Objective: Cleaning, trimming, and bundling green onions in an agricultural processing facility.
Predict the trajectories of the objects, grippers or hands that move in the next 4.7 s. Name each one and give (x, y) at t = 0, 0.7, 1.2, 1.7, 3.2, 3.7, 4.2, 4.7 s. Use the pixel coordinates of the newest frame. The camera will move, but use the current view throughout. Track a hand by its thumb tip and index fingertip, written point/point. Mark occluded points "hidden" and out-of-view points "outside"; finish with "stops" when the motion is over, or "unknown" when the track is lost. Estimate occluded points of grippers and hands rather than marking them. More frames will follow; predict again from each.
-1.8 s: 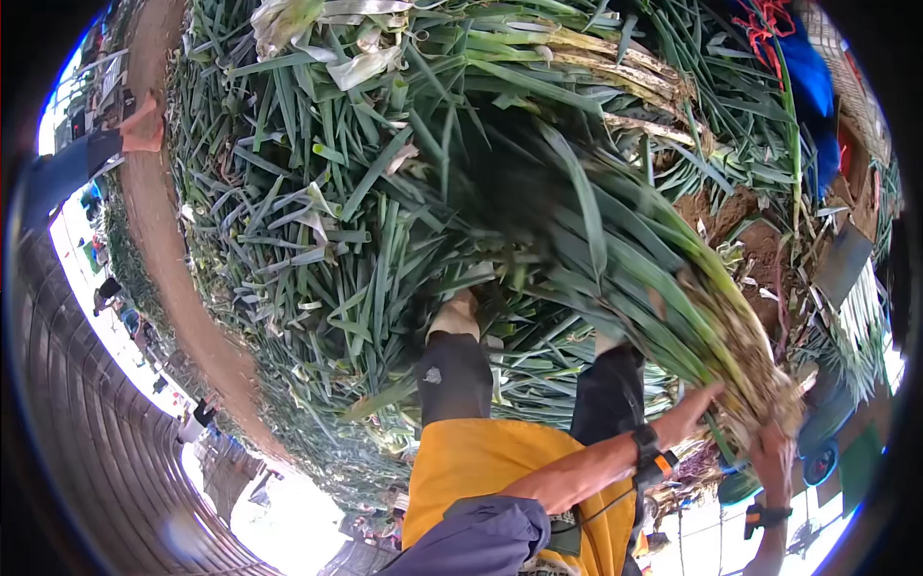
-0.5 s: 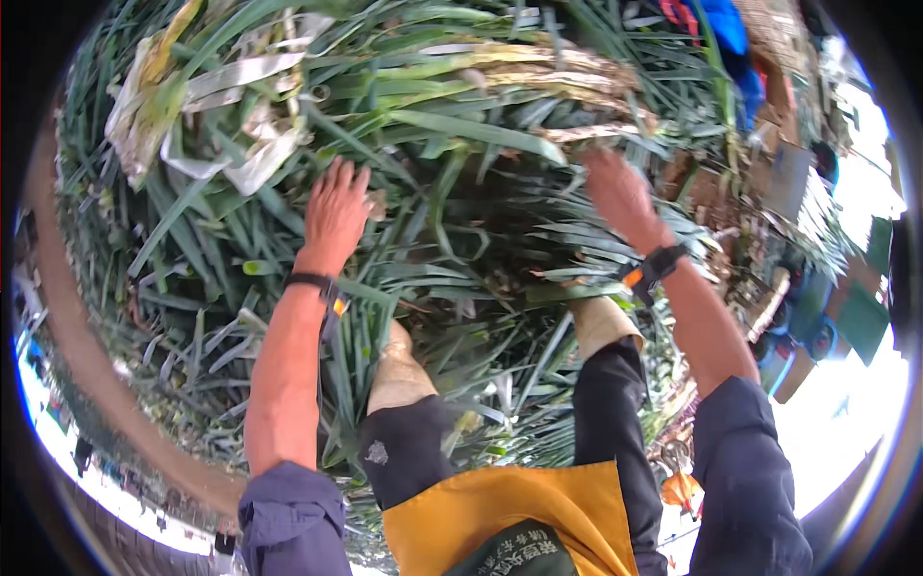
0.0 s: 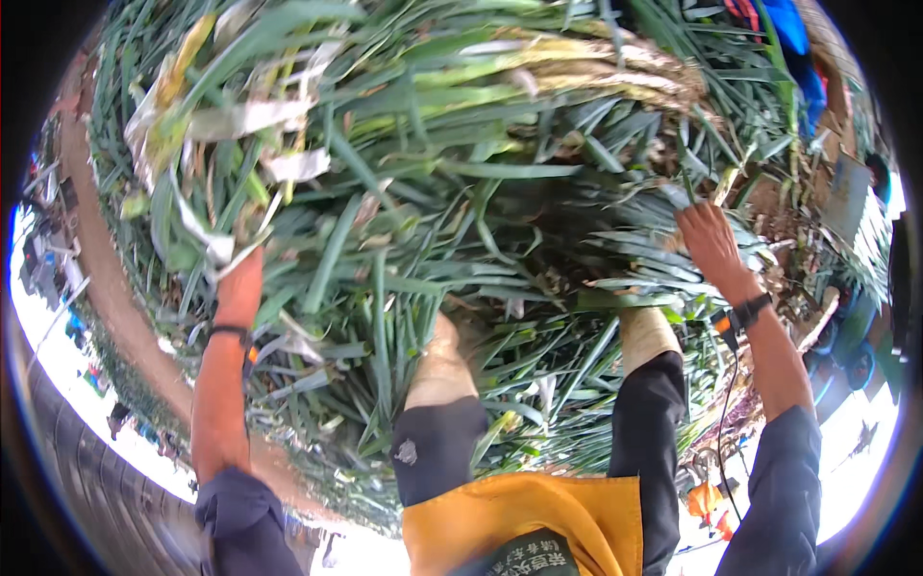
clump of withered onion leaves: (216, 137) (124, 179) stops
long single green onion: (721, 190) (835, 267) (827, 331) (796, 244) hidden hidden hidden hidden
small bunch of loose green onions: (519, 72) (519, 72) (519, 72) (519, 72) (510, 84) (511, 116) (534, 241) (715, 250)
left hand: (252, 262)/(255, 246) (276, 401)/(269, 395) (471, 282)/(453, 268) (503, 155)/(516, 71) (386, 235)/(389, 204) (527, 173)/(512, 169) (543, 244)/(545, 235) (720, 291)/(707, 283)
right hand: (695, 234)/(685, 216) (851, 398)/(855, 379) (850, 412)/(848, 401) (805, 378)/(799, 364) (624, 110)/(605, 41) (615, 139)/(602, 85) (675, 285)/(673, 238) (821, 347)/(827, 315)

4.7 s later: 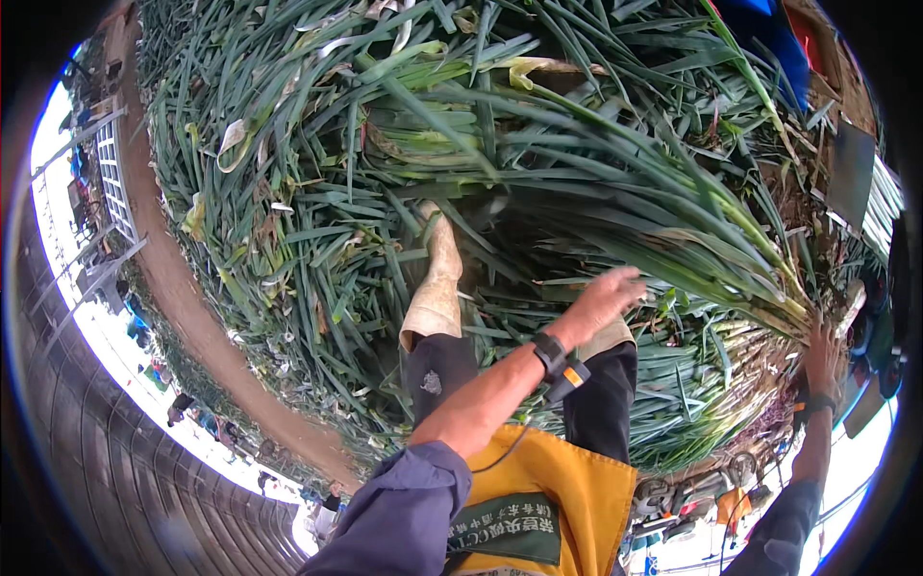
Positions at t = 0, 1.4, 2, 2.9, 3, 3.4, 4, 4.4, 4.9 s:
small bunch of loose green onions: (685, 245) (678, 388) stops
slender green onion: (498, 68) (715, 152) (742, 178) (742, 178) (742, 178) (742, 178) (742, 178) (742, 178) hidden
tied bundle of green onions: (425, 141) (437, 141) (441, 149) (416, 153) (396, 168) (361, 277) (207, 352) (228, 341) (718, 231)
left hand: (643, 282)/(643, 276) (374, 146)/(370, 144) (388, 139)/(381, 141) (344, 183)/(348, 198) (338, 213)/(342, 230) (316, 365)/(325, 378) (161, 473)/(175, 485) outside (805, 523)/(819, 470)
right hand: (815, 345)/(822, 308) (814, 314)/(824, 289) (638, 269)/(647, 247) (494, 286)/(495, 293) (489, 280)/(492, 287) (491, 295)/(467, 278) (326, 330)/(287, 323) (375, 370)/(326, 337) (796, 413)/(788, 378)

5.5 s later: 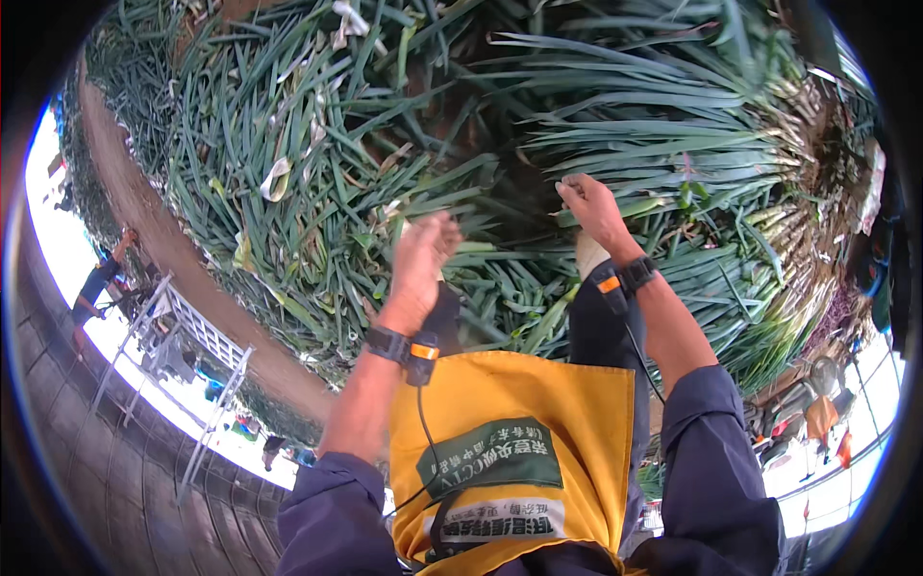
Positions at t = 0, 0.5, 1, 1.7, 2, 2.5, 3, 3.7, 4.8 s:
thick single green onion: hidden hidden (503, 107) (456, 205) (387, 215) (351, 159) (779, 117) hidden hidden
left hand: (435, 220)/(447, 216) (429, 275)/(443, 274) (420, 264)/(431, 260) (452, 235)/(460, 232) (378, 257)/(392, 247) (441, 243)/(432, 204) (632, 275)/(628, 260) (547, 145)/(541, 140) (315, 71)/(318, 71)
right hand: (562, 186)/(565, 185) (486, 123)/(507, 124) (484, 140)/(499, 148) (440, 318)/(450, 311) (412, 238)/(414, 255) (376, 192)/(400, 166) (791, 173)/(804, 152) (453, 442)/(460, 442) (591, 394)/(588, 391)

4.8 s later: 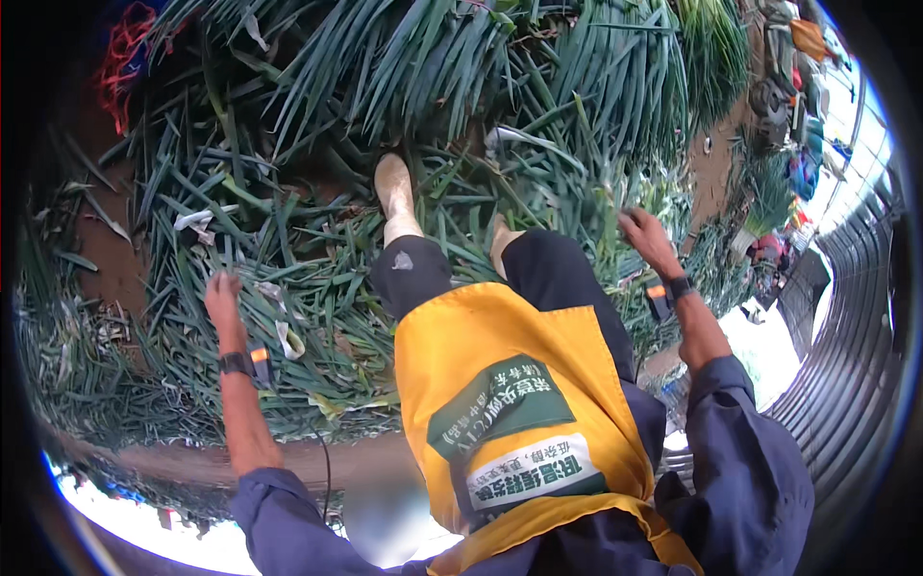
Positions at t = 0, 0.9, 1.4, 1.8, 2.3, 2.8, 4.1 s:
clump of green leaf scraps: (577, 194) (548, 205) (582, 229) (578, 229) (581, 229) (573, 183) (573, 183)
pink plastic string: hidden hidden (560, 224) (553, 202) (541, 223) (461, 146) (404, 161)
left hand: (220, 273)/(222, 269) (470, 200)/(472, 200) (488, 218)/(489, 218) (494, 221)/(493, 221) (544, 273)/(551, 253) (525, 278)/(530, 269) (458, 222)/(465, 215)
right hand: (622, 216)/(619, 214) (533, 236)/(550, 228) (582, 286)/(590, 275) (574, 289)/(582, 268) (573, 313)/(575, 300) (555, 258)/(558, 239) (505, 243)/(498, 243)

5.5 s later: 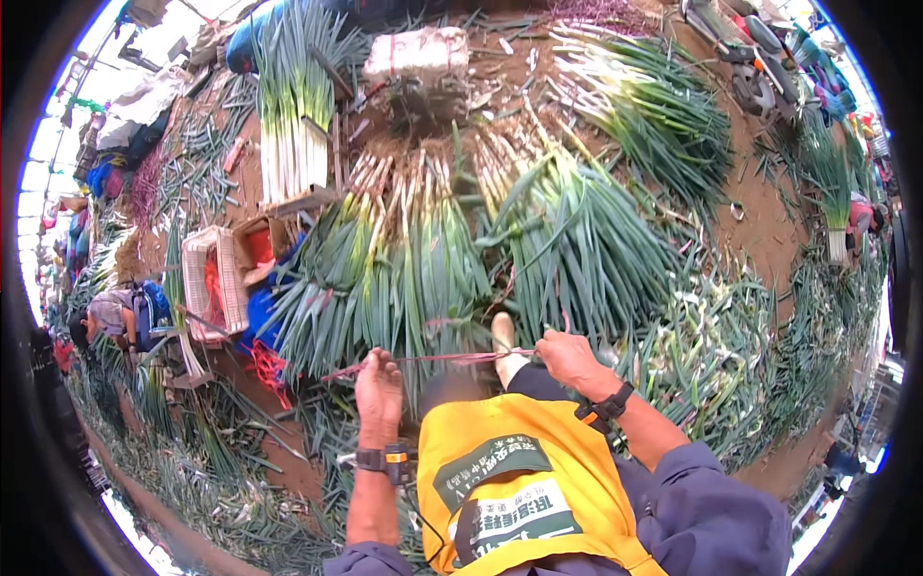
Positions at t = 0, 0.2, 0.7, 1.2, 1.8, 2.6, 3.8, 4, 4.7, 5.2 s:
pink plastic string: (454, 357) (456, 304) (516, 242) (499, 22) hidden hidden hidden hidden hidden hidden
left hand: (369, 355)/(376, 351) (331, 315)/(343, 307) (353, 271)/(366, 274) (340, 198)/(351, 201) (383, 155)/(389, 164) (364, 60)/(371, 52) (463, 36)/(476, 34) (474, 17)/(486, 17) outside (496, 135)/(502, 132)
right hand: (541, 356)/(545, 357) (568, 305)/(561, 303) (531, 247)/(526, 253) (521, 16)/(517, 24) outside (362, 40)/(356, 56) (312, 76)/(316, 83) (327, 33)/(325, 38) outside (336, 108)/(345, 103)

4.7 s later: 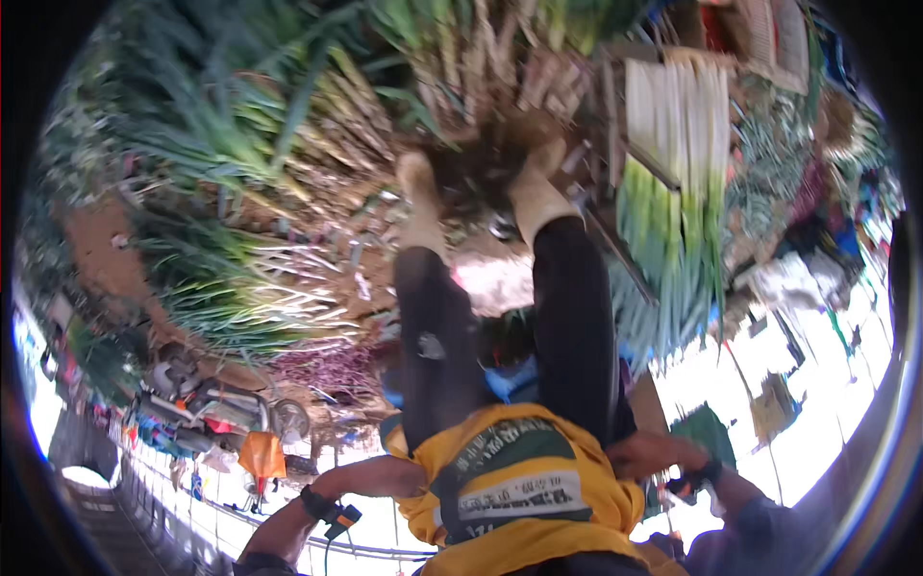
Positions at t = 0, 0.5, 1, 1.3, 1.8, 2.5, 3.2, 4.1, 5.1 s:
long knife: hidden hidden hidden hidden hidden (581, 148) (599, 81) (559, 71) (563, 63)
pink plastic string: (557, 54) (557, 54) (557, 54) (557, 54) (557, 54) (557, 54) (571, 50) (553, 55) (390, 46)
left hand: (419, 493)/(420, 486) (358, 178)/(355, 185) (412, 80)/(407, 75) (252, 85)/(246, 62) (328, 91)/(322, 69) (525, 65)/(518, 57) (561, 46)/(558, 38) (537, 38)/(541, 37) (260, 49)/(235, 41)
right hand: (614, 467)/(614, 460) (616, 200)/(603, 206) (582, 166)/(576, 170) (577, 200)/(574, 202) (576, 225)/(583, 224) (575, 236)/(591, 218) (567, 174)/(578, 167) (543, 133)/(545, 133) (559, 144)/(556, 137)

